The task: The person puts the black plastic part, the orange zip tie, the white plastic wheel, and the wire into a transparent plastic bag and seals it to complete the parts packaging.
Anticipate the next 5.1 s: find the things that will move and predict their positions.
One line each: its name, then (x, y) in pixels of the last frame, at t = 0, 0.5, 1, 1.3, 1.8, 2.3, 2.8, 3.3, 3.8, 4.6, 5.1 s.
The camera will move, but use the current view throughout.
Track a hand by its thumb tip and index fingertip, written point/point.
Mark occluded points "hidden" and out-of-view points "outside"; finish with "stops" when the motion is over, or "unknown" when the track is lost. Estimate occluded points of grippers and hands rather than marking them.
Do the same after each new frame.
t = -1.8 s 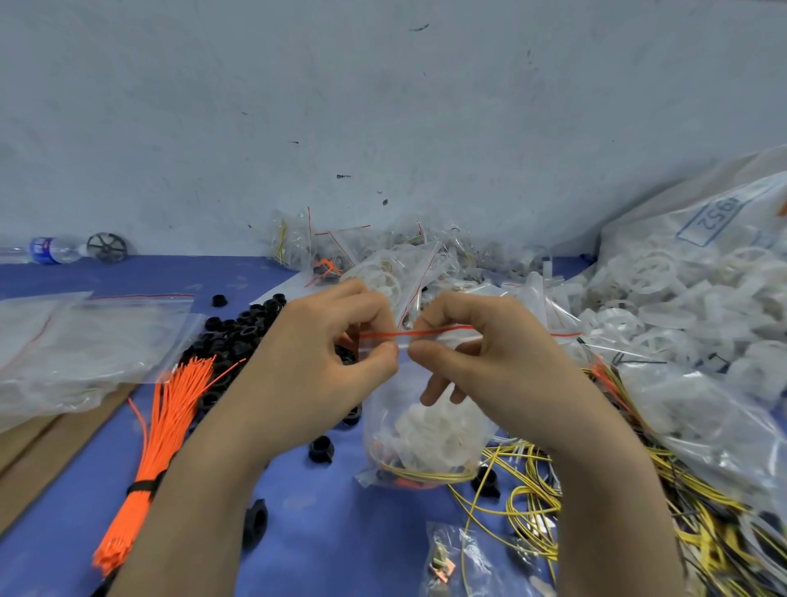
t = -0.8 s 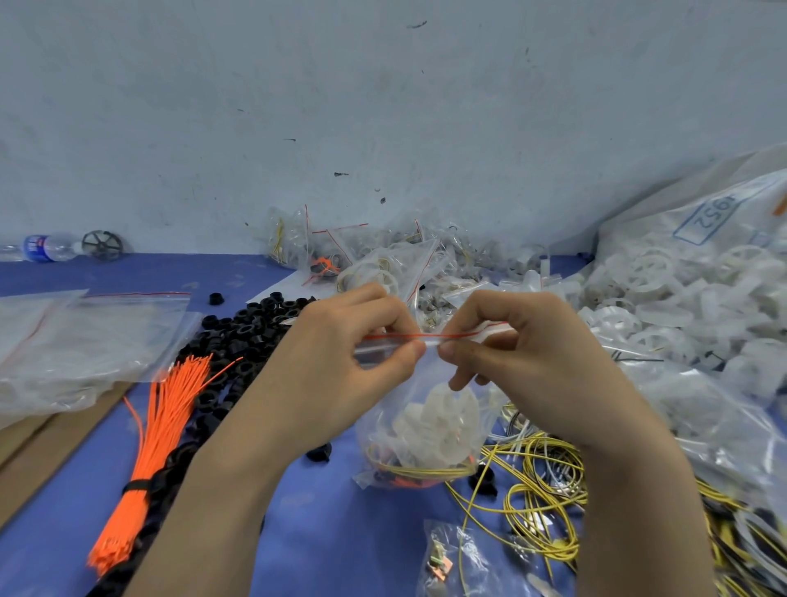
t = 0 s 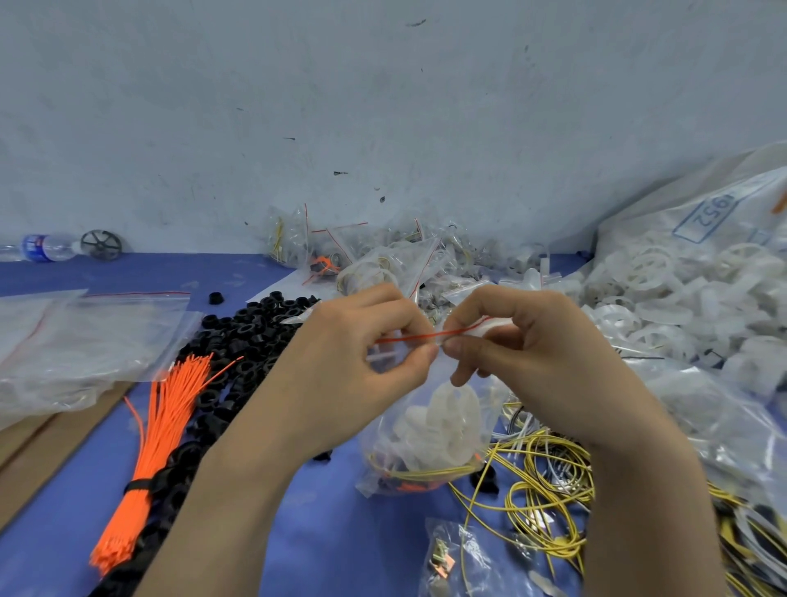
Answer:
clear zip bag of packed parts: (430, 421) (427, 423) (428, 419) (425, 418) (422, 415) (425, 414) (429, 417) (428, 423) (428, 427) (406, 412) (399, 273)
left hand: (431, 344)/(419, 356) (420, 344)/(403, 357) (415, 346)/(397, 357) (415, 345)/(395, 358) (402, 339)/(382, 355) (401, 338)/(381, 354) (430, 342)/(426, 353) (437, 348)/(424, 359) (433, 356)/(395, 369) (294, 280)/(270, 317) (200, 374)/(195, 389)
right hand: (440, 345)/(444, 345) (460, 342)/(468, 342) (481, 341)/(491, 342) (487, 337)/(496, 340) (510, 325)/(517, 325) (518, 335)/(538, 337) (475, 337)/(477, 330) (444, 349)/(449, 347) (450, 357)/(455, 355) (440, 383)/(460, 406) (501, 275)/(486, 280)

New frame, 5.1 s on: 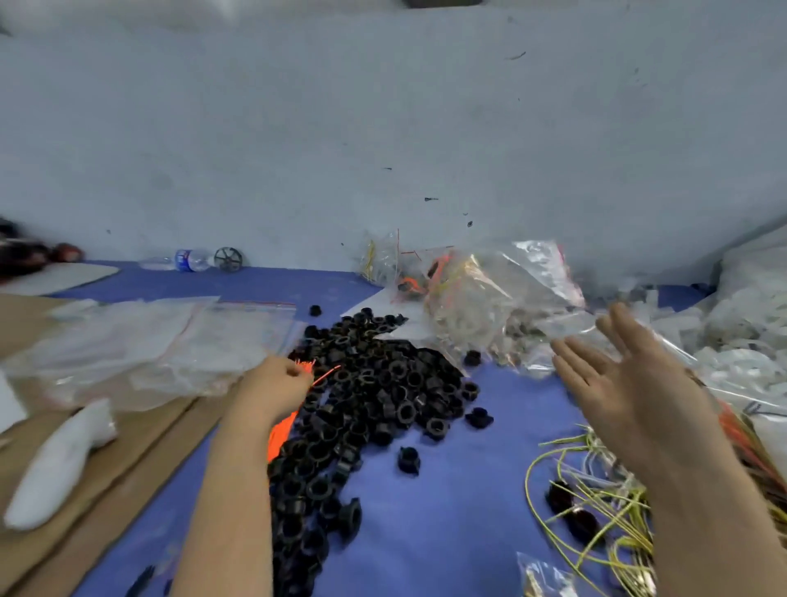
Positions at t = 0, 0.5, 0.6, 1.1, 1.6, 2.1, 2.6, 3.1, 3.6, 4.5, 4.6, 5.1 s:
clear zip bag of packed parts: (498, 299) (402, 254) stops
clear zip bag with red strip: (231, 345) (231, 345) (231, 345) (267, 329) (458, 374) (398, 377) (458, 411) (538, 416) (488, 417) (436, 417) (437, 423) (436, 439)
black plastic part: hidden hidden hidden hidden hidden hidden hidden hidden hidden (519, 342) (533, 318) hidden
left hand: (305, 376)/(301, 389) (238, 394)/(266, 373) (245, 382)/(257, 376) (283, 290)/(280, 284) (381, 298)/(404, 283) (403, 299)/(385, 304) (428, 296)/(428, 308) (325, 269)/(329, 303) (482, 350)/(489, 305) (456, 350)/(467, 352) (460, 342)/(470, 358) (443, 326)/(449, 350)
right hand: (609, 307)/(587, 311) (575, 314)/(526, 304) (578, 314)/(529, 305) (583, 324)/(535, 314) (553, 331)/(539, 329) (515, 371)/(492, 370) (460, 405)/(452, 405) (639, 383)/(636, 373) (518, 362)/(500, 318) (524, 322)/(525, 326) (541, 298)/(544, 312) (470, 353)/(468, 358)

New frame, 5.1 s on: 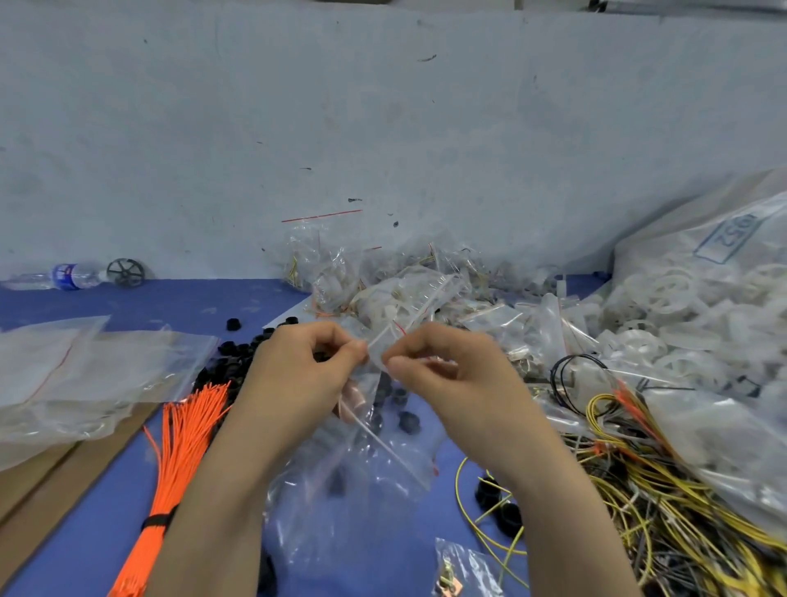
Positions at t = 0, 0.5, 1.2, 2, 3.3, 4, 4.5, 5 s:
clear zip bag with red strip: (350, 468) (317, 448) (325, 442) (341, 439) (396, 435) (388, 436) (391, 440) (404, 445)
small clear packet of metal parts: (523, 361) (523, 361) (509, 359) (526, 302) hidden hidden hidden hidden
yellow wire coil: hidden hidden hidden hidden (639, 412) (591, 364) (560, 333) (552, 304)
left hand: (361, 338)/(368, 364) (328, 317)/(335, 340) (342, 313)/(347, 334) (357, 320)/(361, 341) (406, 343)/(413, 342) (379, 324)/(387, 341) (391, 321)/(403, 338) (395, 345)/(417, 321)
right hand: (386, 366)/(384, 372) (506, 399)/(497, 378) (523, 347)/(512, 347) (526, 294)/(526, 280) (354, 424)/(355, 409) (551, 398)/(560, 410) (585, 304)/(569, 296) (620, 297)/(620, 272)

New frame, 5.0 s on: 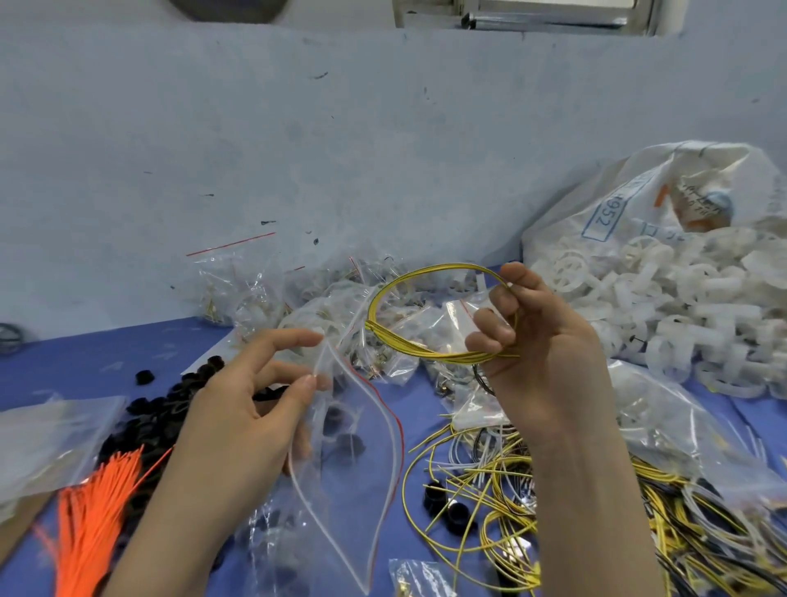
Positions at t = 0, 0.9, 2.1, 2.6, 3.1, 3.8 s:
clear zip bag with red strip: (330, 480) (293, 468) (295, 492) (293, 486) (350, 489) (375, 526)
yellow wire coil: (440, 314) (282, 496) (295, 537) hidden hidden outside
white wire coil: hidden hidden (292, 406) (321, 466) hidden hidden
left hand: (310, 375)/(325, 348) (249, 357)/(263, 327) (261, 358)/(276, 326) (270, 347)/(273, 318) (335, 360)/(340, 317) (386, 373)/(409, 357)
right hand: (507, 294)/(502, 271) (377, 327)/(359, 341) (317, 395)/(310, 393) (318, 459)/(293, 450) (573, 382)/(545, 389) (597, 380)/(589, 378)

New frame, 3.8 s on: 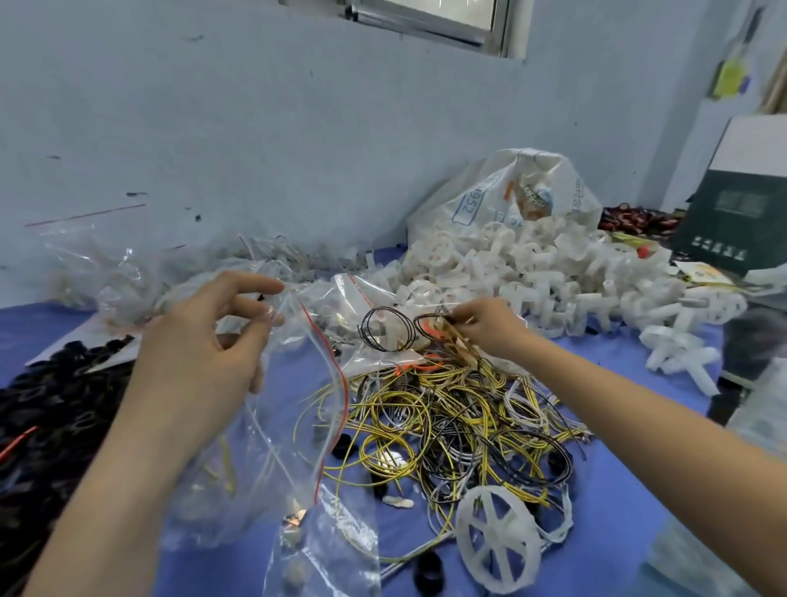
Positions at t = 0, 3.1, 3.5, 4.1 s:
clear zip bag with red strip: (258, 431) hidden hidden (285, 388)
yellow wire coil: (221, 465) hidden hidden (286, 410)
black wire coil: (435, 329) hidden hidden (285, 393)

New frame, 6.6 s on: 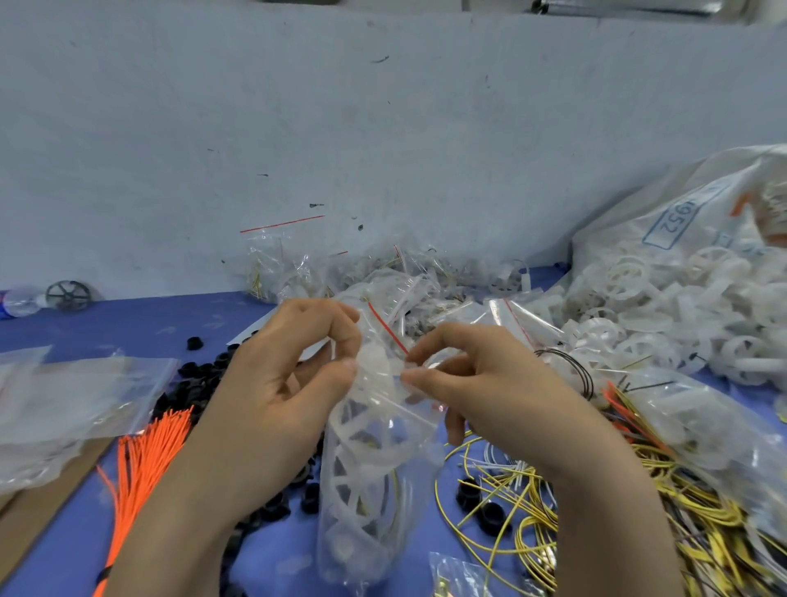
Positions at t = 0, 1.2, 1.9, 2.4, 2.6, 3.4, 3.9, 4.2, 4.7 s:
clear zip bag with red strip: (375, 455) (402, 439) (434, 445) (445, 449) (454, 458) (458, 474) (460, 482) (465, 489) (469, 486)
white plastic wheel: (363, 486) (402, 516) (447, 522) (457, 527) (466, 527) (439, 538) stops
white plastic wheel: (373, 412) (393, 471) (442, 499) (455, 503) (457, 507) (467, 518) (465, 529) (467, 532) (475, 531)
left hand: (355, 364)/(365, 364) (357, 338)/(369, 302) (338, 364)/(352, 385) (361, 370)/(367, 385) (401, 380)/(386, 402) (434, 394)/(412, 397) (456, 402)/(418, 414) (479, 410)/(436, 437) (470, 393)/(414, 430)
right hand: (401, 372)/(409, 374) (452, 387)/(459, 387) (530, 361)/(530, 317) (540, 357)/(536, 308) (436, 396)/(427, 350) (422, 388)/(420, 392) (448, 393)/(459, 402) (452, 401)/(465, 415) (470, 402)/(486, 410)

